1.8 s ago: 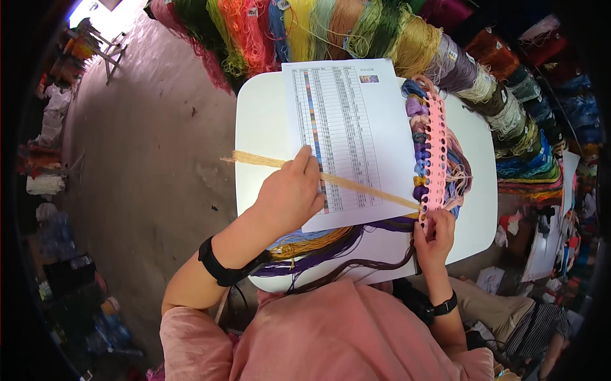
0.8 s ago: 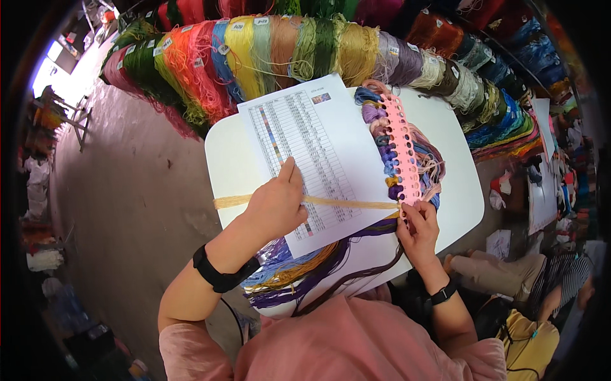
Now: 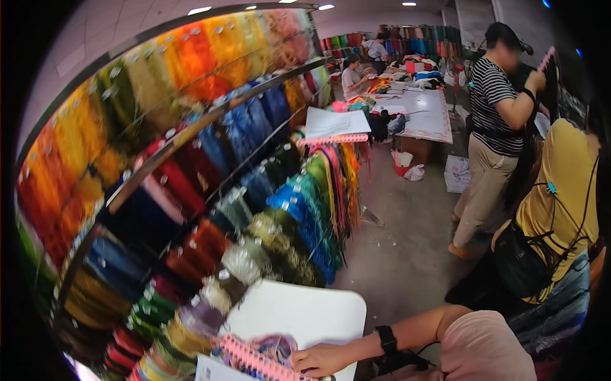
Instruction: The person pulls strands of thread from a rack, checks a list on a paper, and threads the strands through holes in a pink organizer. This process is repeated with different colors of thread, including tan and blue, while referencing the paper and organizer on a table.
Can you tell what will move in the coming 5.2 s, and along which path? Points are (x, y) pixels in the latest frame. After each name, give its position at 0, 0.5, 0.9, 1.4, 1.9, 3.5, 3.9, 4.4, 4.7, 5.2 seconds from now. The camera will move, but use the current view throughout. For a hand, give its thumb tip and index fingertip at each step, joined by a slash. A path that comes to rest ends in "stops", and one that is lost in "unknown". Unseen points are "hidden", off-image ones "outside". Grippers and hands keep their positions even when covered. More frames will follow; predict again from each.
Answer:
pink thread organizer with threads: (260, 362) (252, 341) (274, 329) (281, 337) stops
right hand: (309, 373)/(298, 372) (314, 375)/(292, 369) (314, 349)/(296, 346) (331, 189)/(326, 187) (337, 219)/(328, 216) (323, 87)/(319, 85) (357, 107)/(357, 109) (358, 124)/(357, 123) (344, 96)/(345, 97) (290, 49)/(289, 49)

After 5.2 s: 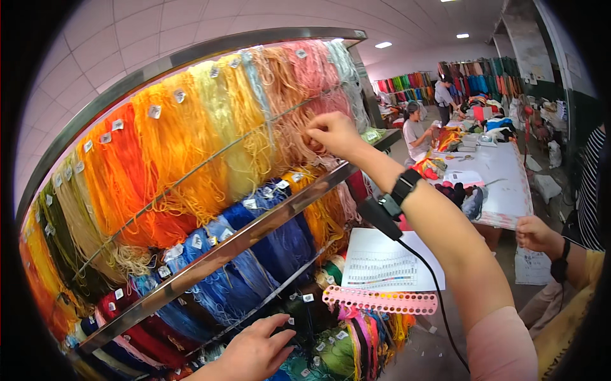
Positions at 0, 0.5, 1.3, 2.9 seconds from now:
light blue thread strand: hidden (264, 88) (187, 330) hidden
left hand: (295, 352)/(297, 335) (259, 363)/(257, 349) (159, 330)/(172, 335) unknown
right hand: (309, 129)/(308, 129) (270, 84)/(273, 85) (207, 345)/(200, 341) (176, 343)/(175, 336)

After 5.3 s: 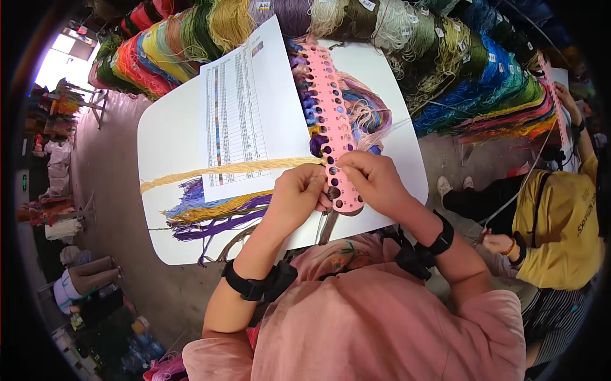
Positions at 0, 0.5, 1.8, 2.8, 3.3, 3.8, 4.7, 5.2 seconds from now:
pink thread organizer with threads: (331, 124) (335, 122) (340, 113) (340, 124) (339, 119) (336, 118) (326, 122) (325, 65)
light blue thread strand: (344, 169) (344, 166) (176, 173) (176, 173) (176, 173) (176, 173) hidden hidden
left hand: (323, 177)/(330, 180) (332, 175)/(337, 173) (106, 198)/(108, 191) (251, 157)/(236, 125) (253, 158)/(240, 134) (249, 158)/(237, 142) (249, 169)/(230, 143) (277, 99)/(254, 87)
right hand: (348, 169)/(344, 164) (352, 174)/(349, 164) (341, 192)/(340, 164) (357, 199)/(350, 178) (352, 212)/(345, 181) (349, 212)/(340, 176) (366, 201)/(352, 194) (384, 168)/(365, 160)

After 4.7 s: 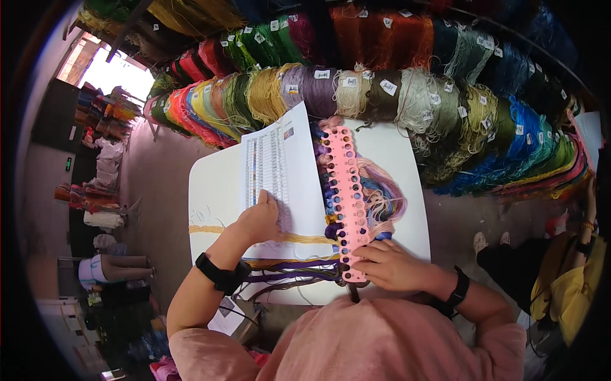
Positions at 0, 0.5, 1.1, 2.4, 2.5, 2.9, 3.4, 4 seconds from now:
pink thread organizer with threads: (347, 202) (351, 153) hidden hidden hidden hidden hidden hidden
left hand: (281, 230)/(268, 204) (293, 201)/(279, 181) (512, 225)/(500, 190) unknown
right hand: (371, 275)/(359, 268) (388, 251)/(375, 241) (566, 185)/(563, 178) unknown

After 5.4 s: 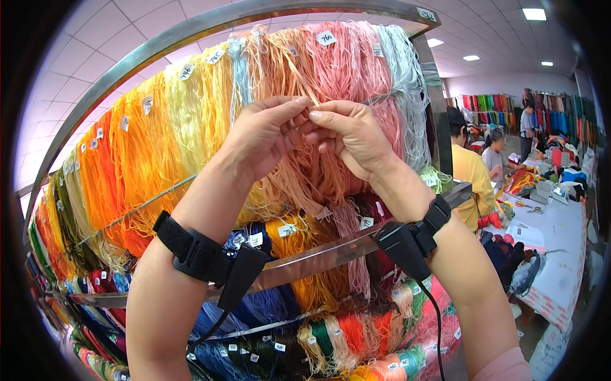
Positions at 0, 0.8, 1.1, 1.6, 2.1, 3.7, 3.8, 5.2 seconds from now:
peach thread strand bundle: (311, 99) (298, 100) (300, 98) (303, 97) (300, 97) (273, 106) (270, 91) hidden
left hand: (300, 98)/(307, 105) (287, 94)/(295, 99) (285, 93)/(294, 99) (293, 96)/(298, 101) (290, 97)/(296, 104) (271, 73)/(282, 88) (267, 72)/(275, 88) unknown
right hand: (318, 113)/(307, 112) (312, 105)/(307, 106) (315, 106)/(313, 107) (312, 107)/(311, 109) (306, 115)/(299, 114) (302, 133)/(291, 130) (302, 121)/(290, 120) unknown

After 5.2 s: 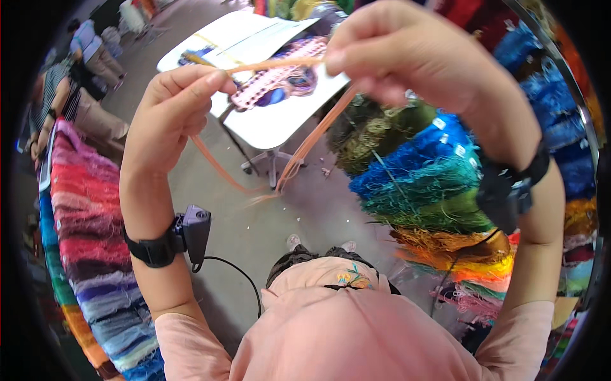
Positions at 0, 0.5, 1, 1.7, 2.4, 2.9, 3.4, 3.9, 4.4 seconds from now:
peach thread strand bundle: (282, 64) (229, 50) outside (296, 101) (287, 102) (287, 102) (283, 101) (248, 107) (206, 89)
left hand: (221, 83)/(237, 95) (218, 107)/(228, 113) (221, 69)/(228, 70) (251, 100)/(254, 106) (256, 105)/(260, 110) (234, 90)/(237, 93) (228, 84)/(235, 93) (215, 89)/(211, 96) (148, 73)/(151, 75)

